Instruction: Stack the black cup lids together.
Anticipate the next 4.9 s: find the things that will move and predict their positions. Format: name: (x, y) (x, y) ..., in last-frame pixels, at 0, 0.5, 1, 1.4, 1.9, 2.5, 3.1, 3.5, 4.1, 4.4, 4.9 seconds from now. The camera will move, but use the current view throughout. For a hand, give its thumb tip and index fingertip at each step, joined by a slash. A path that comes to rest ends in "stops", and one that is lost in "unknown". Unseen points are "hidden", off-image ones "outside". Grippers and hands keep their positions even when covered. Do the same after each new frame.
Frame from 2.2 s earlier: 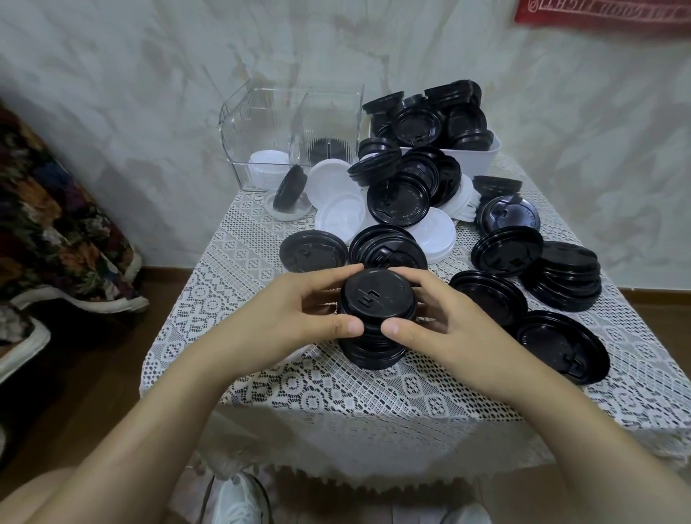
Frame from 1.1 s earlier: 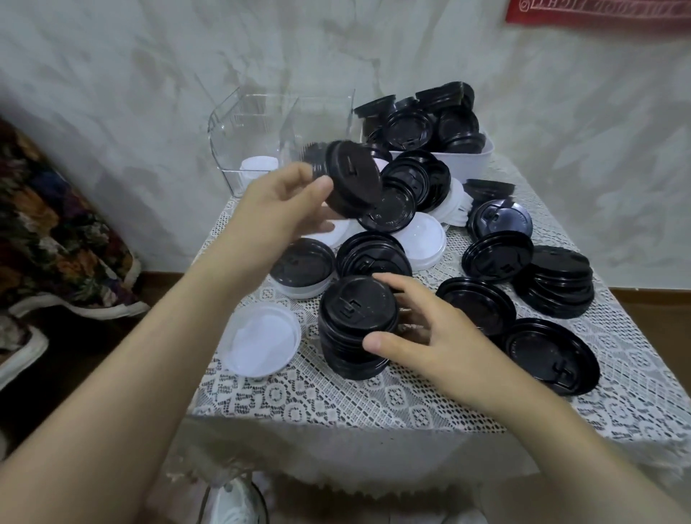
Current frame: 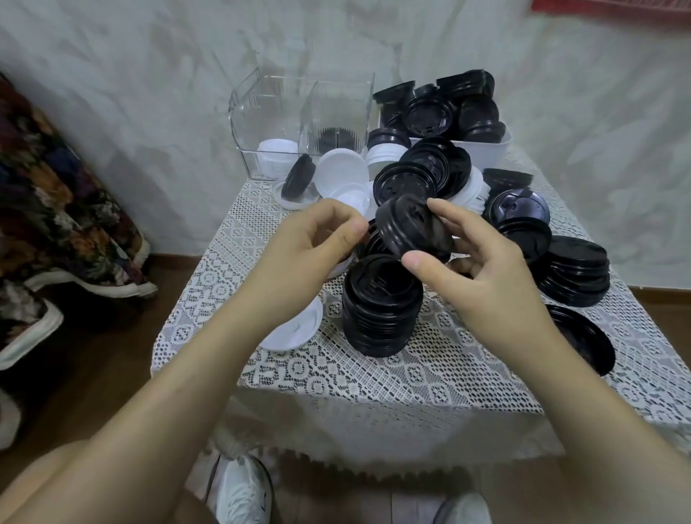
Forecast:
tall stack of black cup lids: (381, 307) (381, 307) (381, 307) (381, 307) (381, 307) (381, 307) (383, 335) stops
nested black cup lids: (413, 230) (389, 277) (391, 275) (400, 250) (401, 247) (389, 271) (393, 276) (389, 281) stops
left hand: (363, 226)/(369, 234) (359, 292)/(360, 238) (377, 308)/(372, 236) (366, 275)/(369, 239) (358, 269)/(361, 278) (364, 311)/(371, 249) (386, 329)/(368, 241) (385, 328)/(371, 250) (366, 302)/(372, 255) (368, 309)/(372, 260) (373, 305)/(383, 255)
right hand: (405, 259)/(425, 199) (392, 309)/(383, 245) (390, 318)/(393, 244) (401, 286)/(405, 225) (403, 285)/(408, 210) (390, 309)/(384, 249) (396, 309)/(382, 253) (386, 314)/(374, 261) (407, 308)/(396, 245) (404, 318)/(395, 252) (402, 317)/(397, 255)

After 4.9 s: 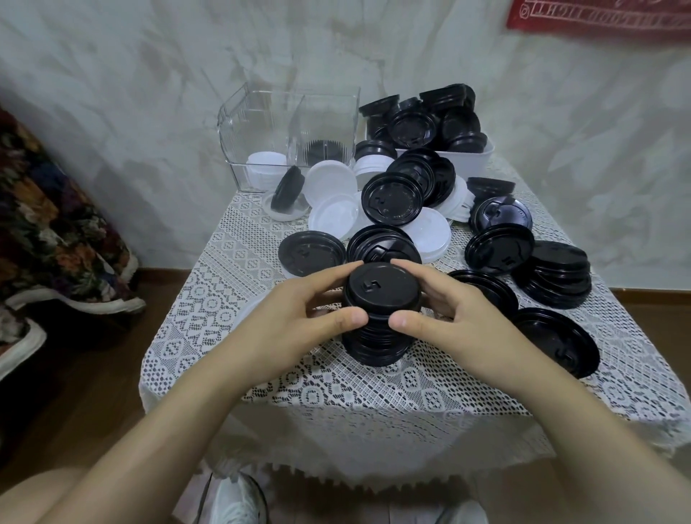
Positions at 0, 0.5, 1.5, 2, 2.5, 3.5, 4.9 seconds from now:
tall stack of black cup lids: (378, 340) (374, 331) (376, 317) (378, 315) (378, 315) (378, 315) (380, 334)
nested black cup lids: (287, 189) (287, 189) (339, 189) (387, 210) (402, 242) (384, 281) (388, 280)
left hand: (364, 312)/(372, 263) (354, 288)/(364, 247) (319, 192)/(323, 205) (360, 218)/(366, 231) (342, 254)/(361, 240) (355, 311)/(369, 261) (367, 307)/(382, 262)
right hand: (393, 323)/(386, 263) (379, 336)/(384, 262) (386, 335)/(393, 244) (385, 248)/(412, 185) (411, 267)/(401, 221) (396, 311)/(377, 258) (390, 334)/(392, 258)

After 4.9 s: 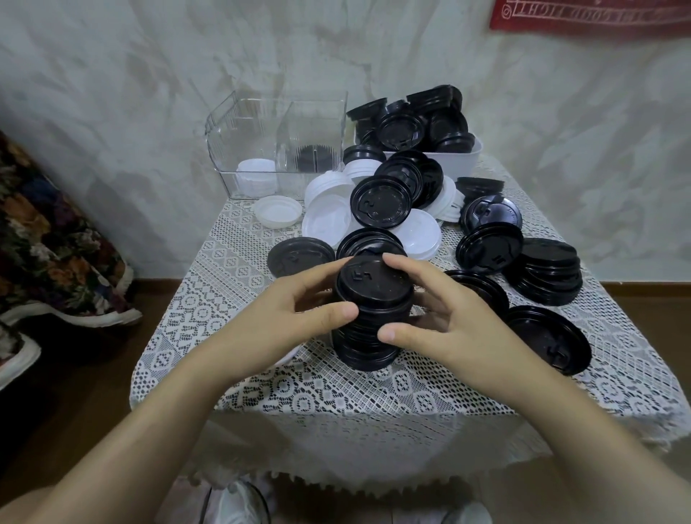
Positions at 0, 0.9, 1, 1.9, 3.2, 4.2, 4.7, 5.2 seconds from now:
tall stack of black cup lids: (367, 338) (382, 334) (382, 334) (382, 334) (384, 307) (384, 318) (383, 323) (382, 324)
nested black cup lids: (374, 284) (388, 280) (388, 280) (384, 283) (385, 280) (384, 290) hidden hidden
nested black cup lids: (399, 177) (399, 177) (399, 177) (399, 177) (398, 177) (394, 260) (387, 266) (388, 267)
left hand: (354, 312)/(369, 265) (377, 294)/(371, 241) (373, 297)/(372, 244) (376, 306)/(377, 257) (387, 311)/(383, 255) (389, 313)/(372, 245) (388, 312)/(374, 250) (387, 312)/(373, 251)
right hand: (377, 338)/(378, 261) (399, 316)/(396, 251) (402, 308)/(397, 250) (400, 304)/(394, 251) (419, 172)/(414, 153) (412, 284)/(394, 243) (406, 279)/(398, 262) (401, 295)/(395, 267)

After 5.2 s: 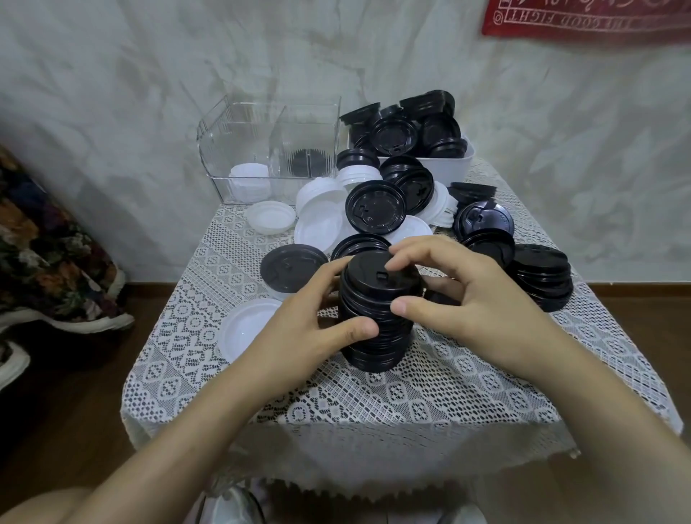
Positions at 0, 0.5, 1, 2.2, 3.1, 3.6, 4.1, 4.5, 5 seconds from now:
tall stack of black cup lids: (376, 335) (375, 336) (377, 339) (375, 341) (378, 343) (376, 342) (375, 334) (379, 321) (384, 306)
nested black cup lids: (381, 279) (380, 281) (380, 283) (378, 285) (385, 287) (383, 287) (383, 283) (384, 271) (392, 256)
left hand: (380, 324)/(366, 261) (379, 324)/(366, 267) (377, 331)/(373, 272) (371, 329)/(376, 280) (378, 337)/(374, 277) (368, 318)/(362, 255) (364, 316)/(365, 255) (382, 304)/(369, 242) (397, 287)/(378, 232)
right hand: (394, 306)/(388, 278) (387, 314)/(378, 282) (386, 318)/(376, 283) (368, 320)/(377, 251) (368, 322)/(383, 252) (382, 316)/(385, 262) (377, 332)/(387, 254) (377, 311)/(388, 246) (420, 272)/(392, 244)

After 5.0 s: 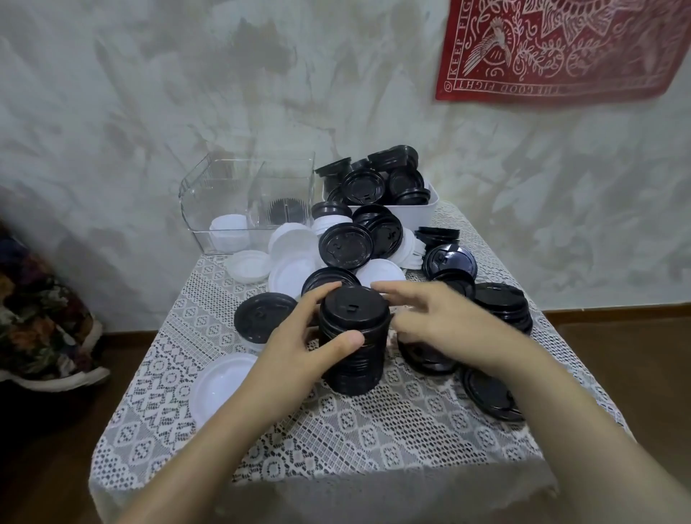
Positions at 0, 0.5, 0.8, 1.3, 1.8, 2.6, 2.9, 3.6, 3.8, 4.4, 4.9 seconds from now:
tall stack of black cup lids: (353, 354) (363, 334) (363, 334) (365, 337) (363, 346) (361, 348) (361, 349) (361, 352) (360, 350) (362, 339) (363, 334)
nested black cup lids: (405, 182) (402, 181) (403, 187) (388, 252) (366, 299) (363, 298) (363, 299) (362, 307) (360, 302) stops
nested black cup lids: (413, 198) (413, 198) (413, 198) (413, 198) (413, 198) (413, 198) (413, 198) (413, 198) (413, 198) (413, 198) (396, 198)
left hand: (363, 337)/(346, 284) (371, 340)/(356, 279) (370, 340)/(359, 279) (371, 331)/(356, 274) (366, 333)/(353, 284) (355, 322)/(342, 270) (354, 322)/(348, 277) (357, 328)/(346, 280) (352, 326)/(345, 276) (361, 331)/(352, 279) (363, 332)/(352, 280)
right hand: (386, 320)/(357, 296) (421, 197)/(409, 182) (410, 192)/(408, 184) (403, 243)/(393, 224) (380, 285)/(372, 269) (364, 328)/(358, 282) (364, 329)/(358, 282) (361, 335)/(361, 279) (371, 335)/(366, 280) (392, 261)/(372, 256) (398, 207)/(408, 201)

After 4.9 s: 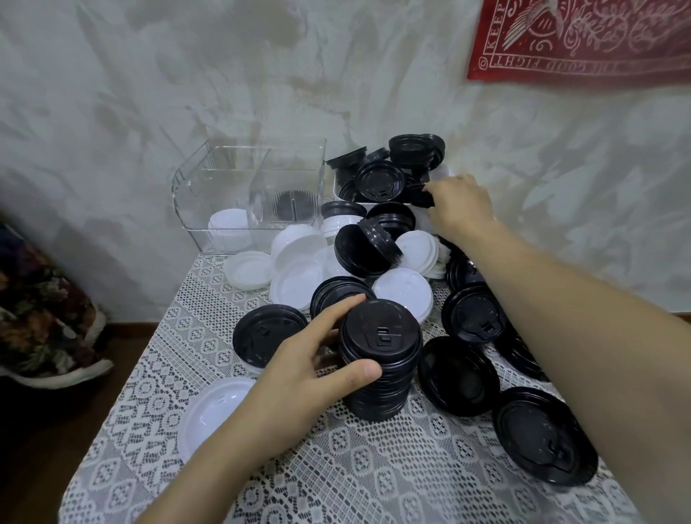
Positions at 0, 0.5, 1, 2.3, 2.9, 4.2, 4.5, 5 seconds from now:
tall stack of black cup lids: (379, 372) (378, 376) (378, 383) (375, 392) stops
nested black cup lids: (419, 196) (398, 251) (399, 314) (385, 334) (388, 336) (387, 339) (387, 337) (381, 346)
left hand: (379, 371)/(366, 301) (376, 366)/(363, 295) (376, 370)/(366, 292) (373, 365)/(369, 308) (369, 365)/(370, 304) (374, 383)/(372, 314) (375, 387)/(373, 313) (373, 391)/(369, 321)
right hand: (421, 206)/(432, 198) (413, 239)/(407, 222) (421, 281)/(401, 301) (389, 368)/(378, 295) (399, 367)/(388, 306) (384, 389)/(387, 282) (383, 374)/(388, 282) (377, 386)/(383, 298)

